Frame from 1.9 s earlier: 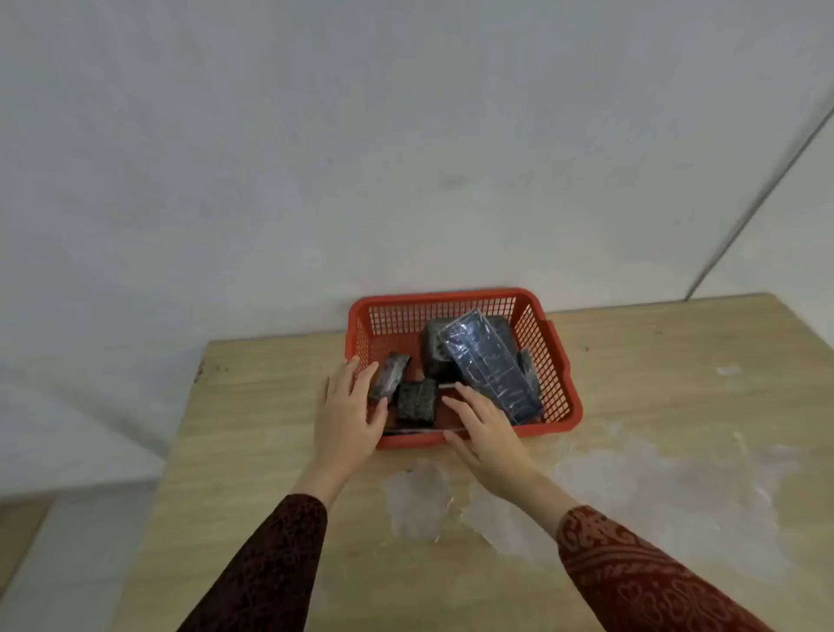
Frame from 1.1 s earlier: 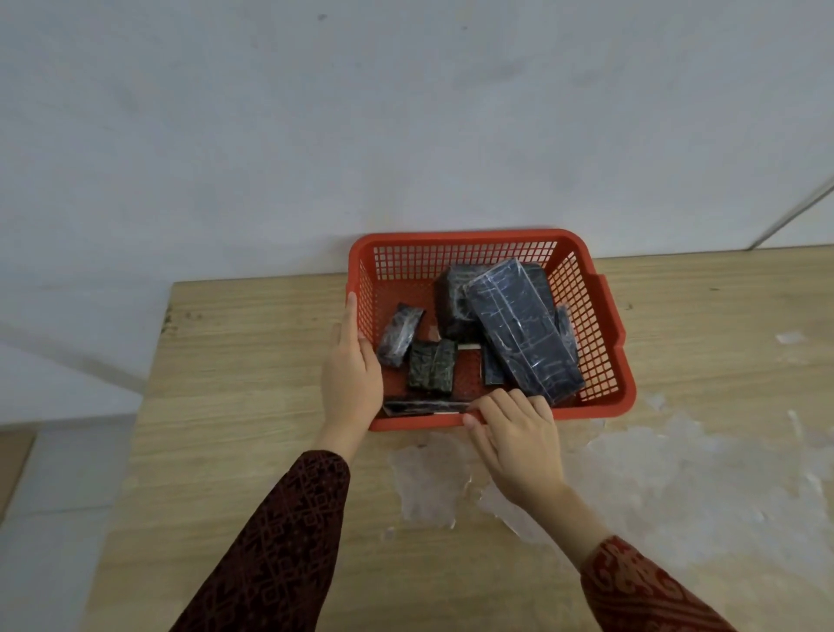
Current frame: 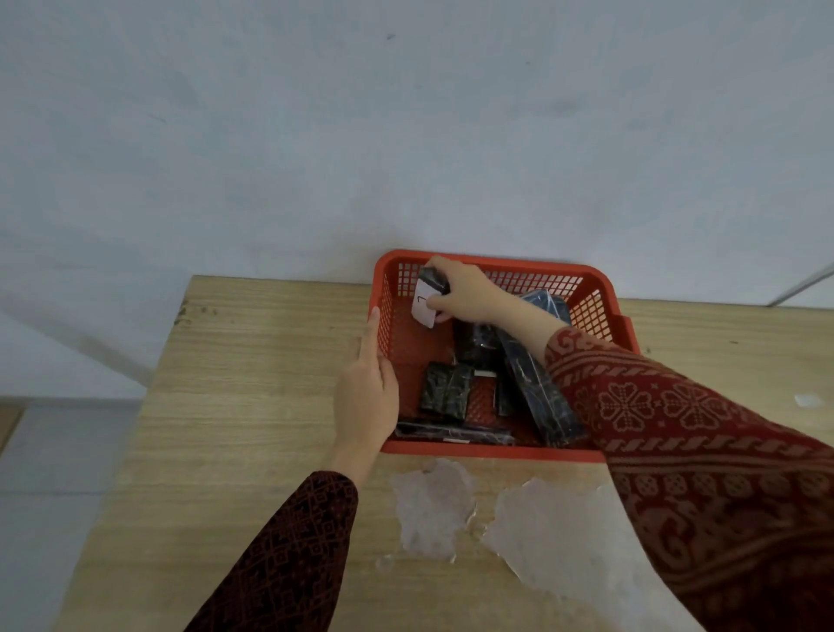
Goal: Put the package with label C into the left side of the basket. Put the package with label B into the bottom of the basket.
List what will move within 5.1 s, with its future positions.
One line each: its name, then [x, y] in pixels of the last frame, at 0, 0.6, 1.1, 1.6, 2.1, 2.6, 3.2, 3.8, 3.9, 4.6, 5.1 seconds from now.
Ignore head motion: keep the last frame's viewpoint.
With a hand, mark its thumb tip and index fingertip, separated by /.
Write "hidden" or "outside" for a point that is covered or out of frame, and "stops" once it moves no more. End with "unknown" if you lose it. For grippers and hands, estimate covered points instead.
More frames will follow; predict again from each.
small black package labeled C: [429, 296] [422, 309] [414, 306] [422, 308] stops
small dark green package labeled C: [446, 391] [446, 391] [446, 391] [445, 398] [446, 341] [431, 322] [419, 369] [412, 350] [410, 343] [419, 344] [419, 344]
right hand: [430, 300]/[426, 279] [418, 308]/[416, 291] [432, 306]/[418, 290] [459, 396]/[415, 388] [447, 347]/[445, 330] [431, 327]/[433, 303] [427, 370]/[447, 352] [422, 366]/[413, 345] [420, 360]/[414, 340] [444, 424]/[438, 415] [442, 416]/[435, 415]

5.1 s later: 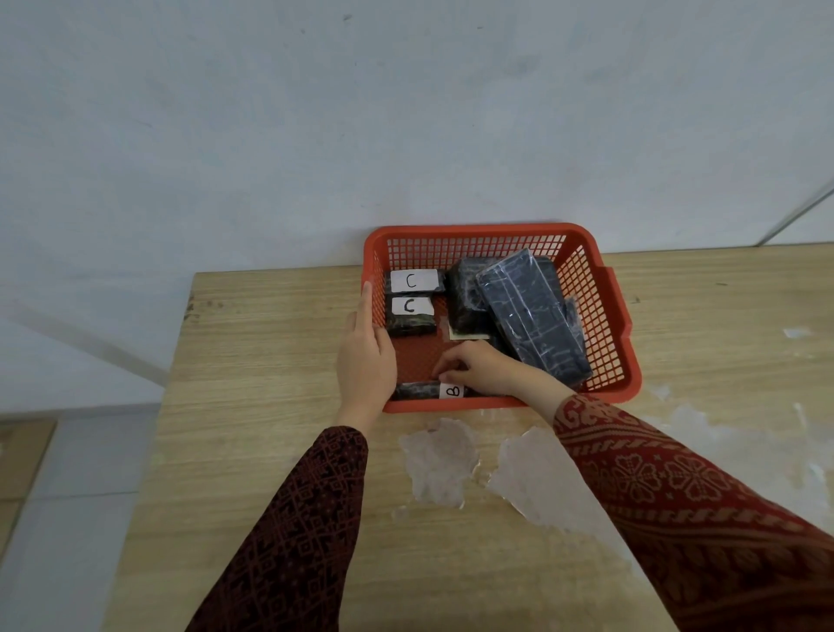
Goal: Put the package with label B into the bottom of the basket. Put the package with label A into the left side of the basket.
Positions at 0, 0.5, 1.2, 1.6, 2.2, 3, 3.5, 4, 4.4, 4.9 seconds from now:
small slim black package labeled A: [573, 317] [573, 317] [573, 317] [573, 317] [573, 317] [552, 330] [536, 339] [422, 366] [400, 362] [418, 341]
long black package labeled A: [532, 318] [532, 318] [524, 308] [684, 326] [685, 427] [667, 415] stops
right hand: [441, 379]/[434, 379] [453, 380]/[445, 367] [521, 348]/[528, 291] [659, 360]/[703, 319] [637, 370]/[650, 341] [583, 328]/[578, 277] [553, 337]/[527, 327] [448, 332]/[446, 344] [389, 364]/[412, 367] [427, 351]/[420, 332]

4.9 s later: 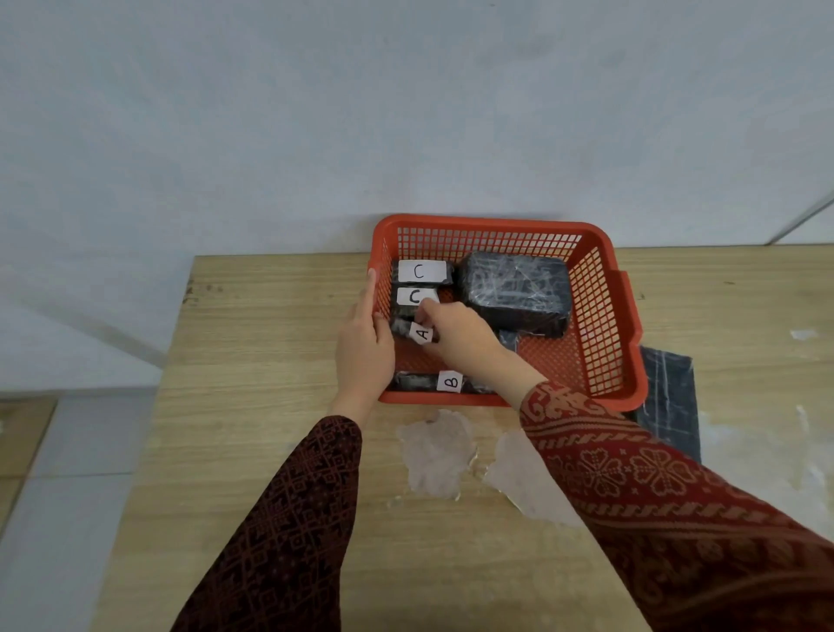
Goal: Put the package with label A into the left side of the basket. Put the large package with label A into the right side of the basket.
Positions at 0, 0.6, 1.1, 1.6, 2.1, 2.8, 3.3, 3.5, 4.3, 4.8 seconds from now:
small short black package labeled A: [508, 341] [503, 345] [498, 347] [446, 352] [415, 359] stops
large black package labeled A: [513, 292] [513, 292] [513, 292] [513, 292] [513, 292] [523, 290] [555, 301] [567, 330] [523, 420] [536, 386]
left hand: [378, 315]/[373, 267] [397, 325]/[396, 304] [424, 384]/[421, 390] [422, 382]/[420, 385] [423, 384]/[421, 388] [500, 305]/[480, 271] [499, 258]/[477, 241] [490, 286]/[496, 286] [493, 353]/[489, 332] [495, 382]/[490, 371]
right hand: [427, 343]/[420, 323] [486, 339]/[497, 334] [504, 346]/[503, 335] [437, 358]/[446, 342] [424, 355]/[442, 345] [534, 337]/[575, 287] [576, 336]/[616, 277] [609, 332]/[633, 286] [545, 397]/[547, 335] [569, 364]/[591, 323]

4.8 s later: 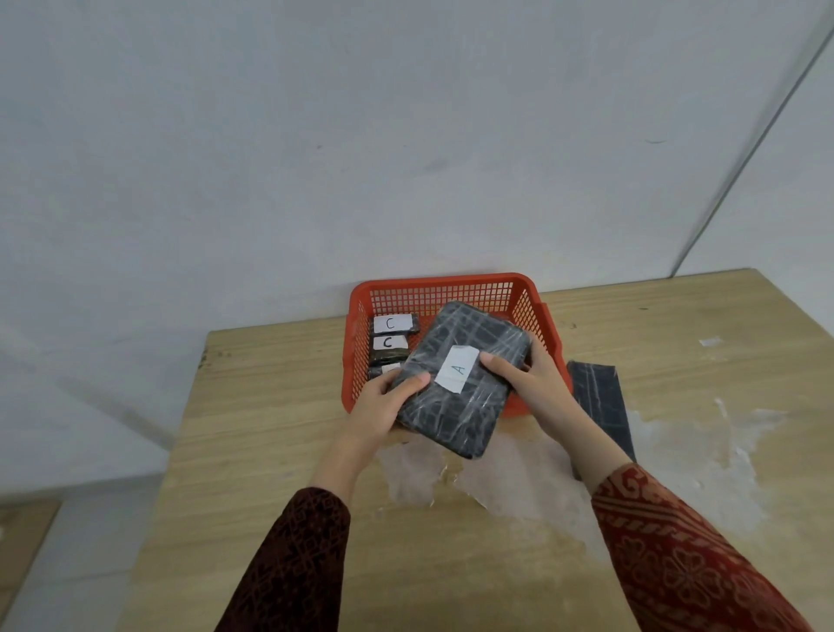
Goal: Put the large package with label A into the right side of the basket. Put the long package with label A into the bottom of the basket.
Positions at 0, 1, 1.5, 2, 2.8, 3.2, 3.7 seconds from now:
large black package labeled A: [460, 377] [478, 312] stops
long black package labeled A: [602, 414] [602, 414] [602, 414] [596, 417] [646, 388] [496, 360] [473, 360]
left hand: [431, 378]/[430, 374] [471, 344]/[448, 313] [469, 345]/[451, 313] [540, 362]/[547, 328] [635, 357]/[624, 327] [475, 332]/[449, 320] [439, 364]/[413, 339]
right hand: [480, 357]/[500, 332] [494, 336]/[508, 309] [489, 364]/[510, 324] [578, 425]/[606, 398] [727, 401]/[679, 393] [551, 346]/[559, 341] [509, 363]/[532, 344]

